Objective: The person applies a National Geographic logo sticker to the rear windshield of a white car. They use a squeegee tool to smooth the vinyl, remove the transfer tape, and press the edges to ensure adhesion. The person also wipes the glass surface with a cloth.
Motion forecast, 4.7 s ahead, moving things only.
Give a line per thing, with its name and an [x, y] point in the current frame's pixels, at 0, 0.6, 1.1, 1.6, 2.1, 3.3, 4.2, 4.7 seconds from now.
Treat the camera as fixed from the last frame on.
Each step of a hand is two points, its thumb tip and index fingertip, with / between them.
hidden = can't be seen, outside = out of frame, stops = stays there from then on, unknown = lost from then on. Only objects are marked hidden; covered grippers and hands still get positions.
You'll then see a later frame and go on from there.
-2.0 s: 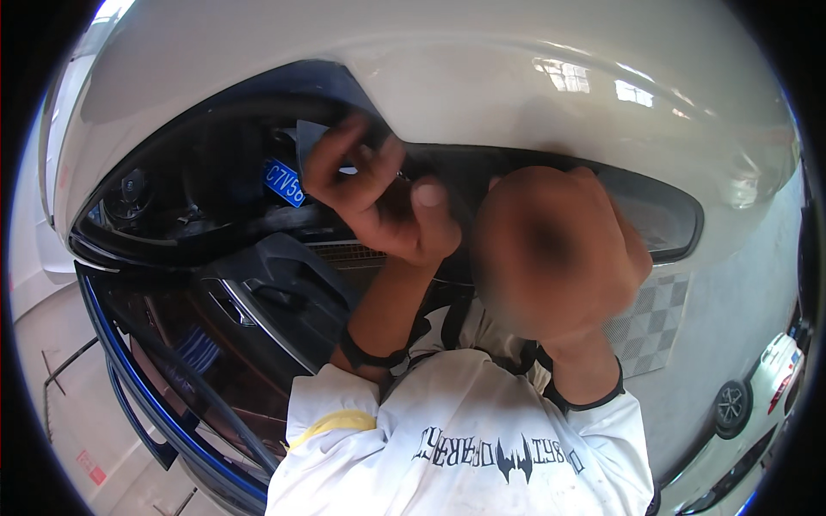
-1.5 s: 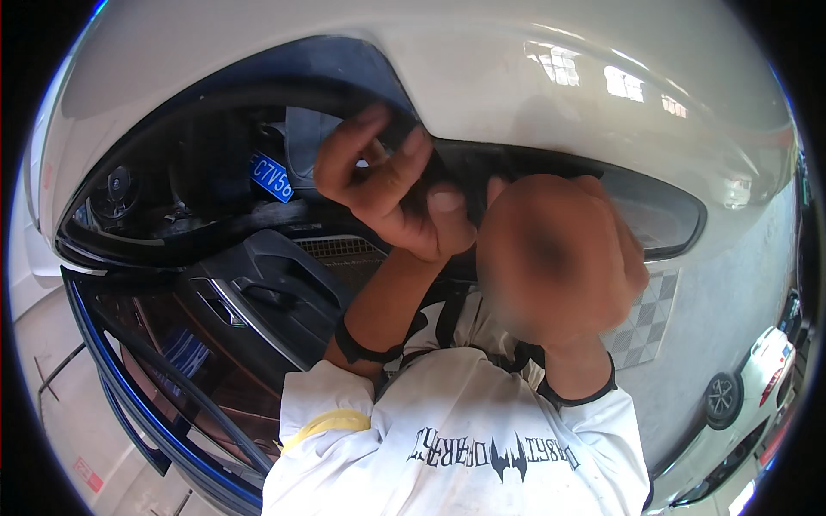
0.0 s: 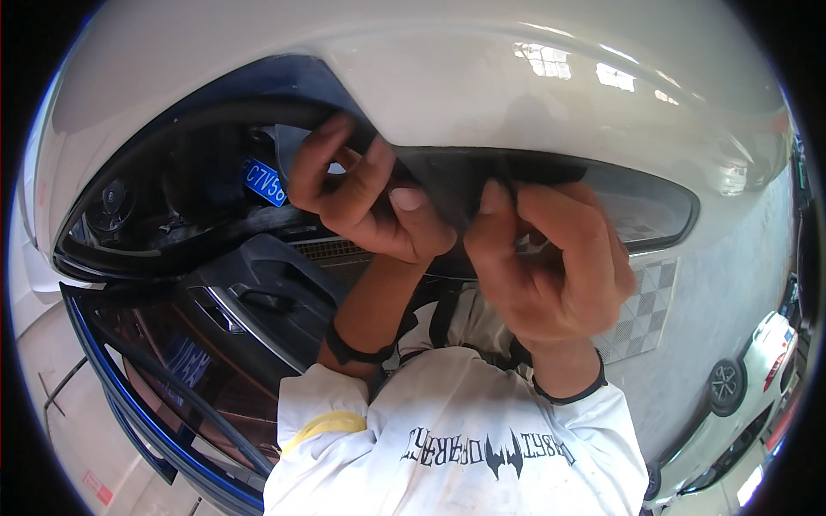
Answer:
flat black scraper blade: [503, 181] [520, 181] [526, 187] [455, 179] [441, 170] [430, 177] [451, 177] [549, 238]
left hand: [411, 196]/[371, 141] [417, 193]/[376, 134] [488, 189]/[388, 143] [404, 184]/[390, 144] [416, 165]/[419, 135] [427, 169]/[423, 140] [416, 173]/[430, 139] [371, 207]/[328, 161]
right hand: [483, 186]/[516, 200] [497, 182]/[525, 196] [509, 197]/[537, 204] [447, 189]/[475, 199] [445, 181]/[469, 195] [421, 190]/[447, 202] [452, 189]/[481, 201] [444, 213]/[470, 227]

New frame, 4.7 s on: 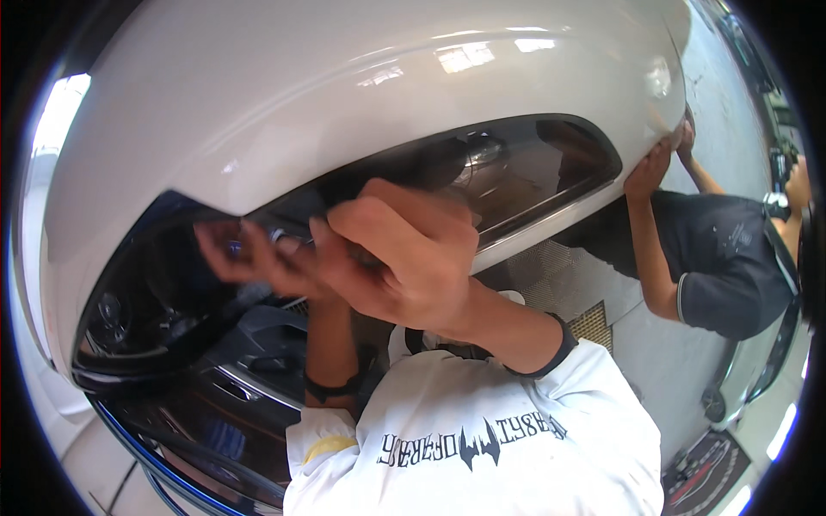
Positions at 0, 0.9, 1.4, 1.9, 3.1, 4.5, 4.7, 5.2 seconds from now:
flat black scraper blade: [437, 210] [554, 230] [523, 154] [505, 142] [506, 139] [543, 170] [565, 212] [592, 217]
left hand: [292, 242]/[246, 220] [486, 194]/[515, 142] [427, 196]/[417, 140] [441, 191]/[438, 130] [444, 193]/[440, 131] [429, 194]/[422, 127] [466, 199]/[472, 126] [491, 196]/[549, 138]
right hand: [325, 226]/[340, 228] [558, 213]/[573, 217] [517, 161]/[539, 160] [500, 142]/[520, 146] [506, 140]/[527, 147] [542, 153]/[556, 163] [578, 188]/[586, 200] [608, 192]/[611, 202]

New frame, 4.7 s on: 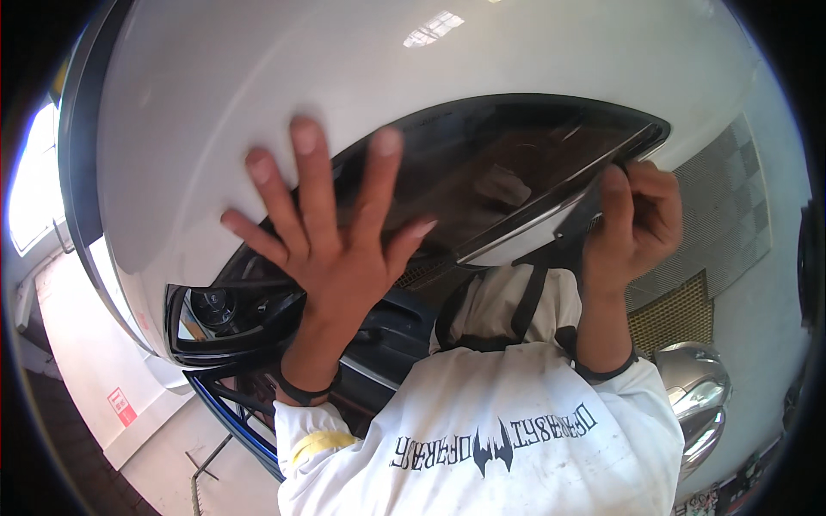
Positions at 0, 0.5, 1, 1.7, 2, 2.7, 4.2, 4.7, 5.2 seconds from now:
flat black scraper blade: [583, 206] [631, 208] [435, 130] [473, 114] [580, 152] [678, 238] [639, 222] [619, 219] [616, 218]
left hand: [426, 212]/[385, 135] [482, 194]/[525, 104] [380, 201]/[350, 148] [376, 202]/[335, 144] [472, 180]/[427, 96] [578, 214]/[623, 159] [603, 186]/[643, 148] [598, 191]/[638, 149] [603, 185]/[644, 144]
right hand: [602, 168]/[615, 185] [653, 167]/[661, 183] [431, 139]/[456, 141] [468, 122]/[494, 132] [579, 144]/[587, 154] [705, 226]/[702, 229] [657, 203]/[654, 209] [637, 201]/[634, 210] [633, 198]/[635, 207]

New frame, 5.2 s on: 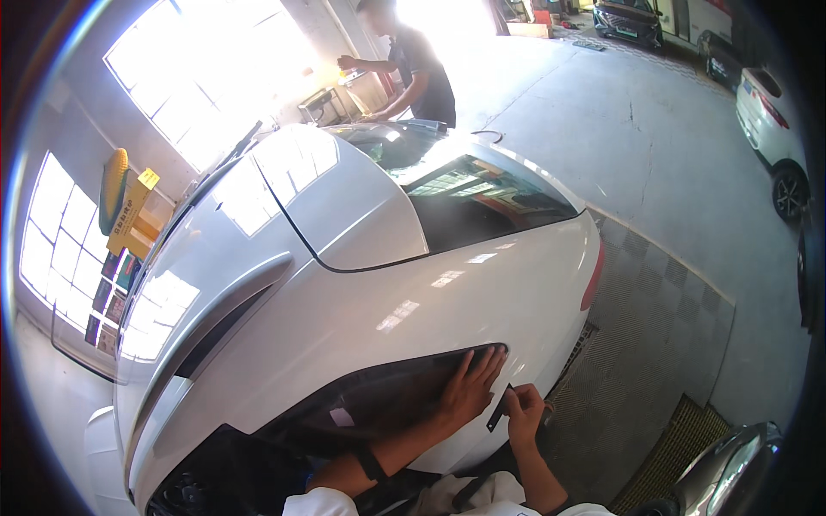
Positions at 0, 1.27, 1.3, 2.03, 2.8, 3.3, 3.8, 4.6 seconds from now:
flat black scraper blade: [499, 409] [500, 411] [500, 411] [498, 410] [502, 411] [446, 372] stops
left hand: [489, 394]/[502, 356] [490, 391]/[499, 357] [490, 391]/[499, 357] [489, 390]/[499, 355] [431, 410]/[441, 372] [424, 406]/[423, 373] [416, 399]/[414, 373] [407, 394]/[406, 372]
right hand: [508, 391]/[512, 396] [509, 392]/[512, 398] [509, 392]/[512, 398] [508, 392]/[510, 397] [509, 394]/[511, 400] [445, 373]/[452, 374] [438, 371]/[445, 371] [438, 370]/[445, 372]

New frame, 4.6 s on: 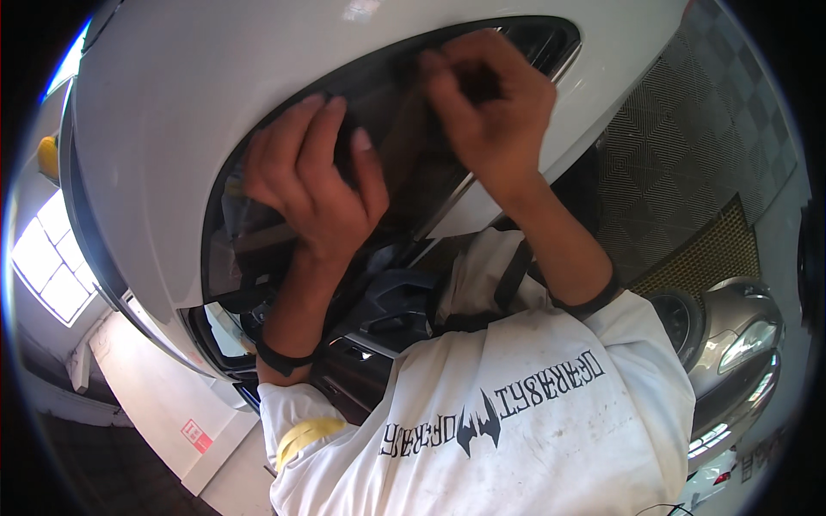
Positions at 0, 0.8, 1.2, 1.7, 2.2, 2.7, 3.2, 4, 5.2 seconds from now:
flat black scraper blade: [426, 64] [726, 196] [784, 158] hidden hidden hidden hidden hidden hidden
left hand: [365, 132]/[338, 92] [509, 126]/[516, 51] unknown
right hand: [421, 65]/[438, 68] [747, 180]/[744, 189] unknown

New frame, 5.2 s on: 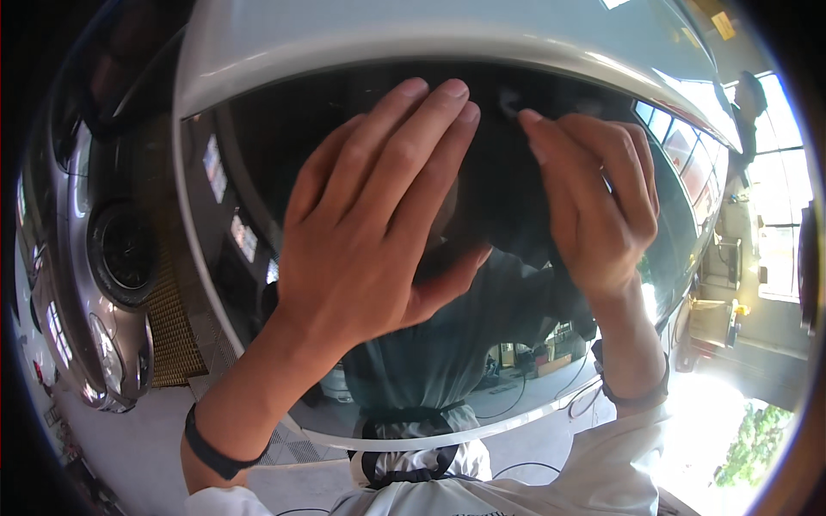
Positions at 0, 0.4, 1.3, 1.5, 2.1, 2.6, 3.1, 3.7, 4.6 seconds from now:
flat black scraper blade: [519, 114] [515, 114] [507, 116] [589, 138] [751, 231] [720, 247] [571, 64] [544, 91] [683, 116]
left hand: [473, 235]/[468, 112] [479, 244]/[449, 127] [478, 238]/[453, 122] [476, 238]/[452, 117] [554, 287]/[599, 185] [604, 221]/[610, 104] [491, 224]/[458, 92] [509, 229]/[491, 103] [603, 242]/[633, 143]
right hand: [550, 148]/[545, 117] [555, 135]/[546, 110] [552, 135]/[534, 105] [552, 130]/[533, 101] [762, 203]/[774, 180] [713, 248]/[723, 238] [600, 126]/[605, 85] [601, 107]/[588, 75] [691, 136]/[695, 121]

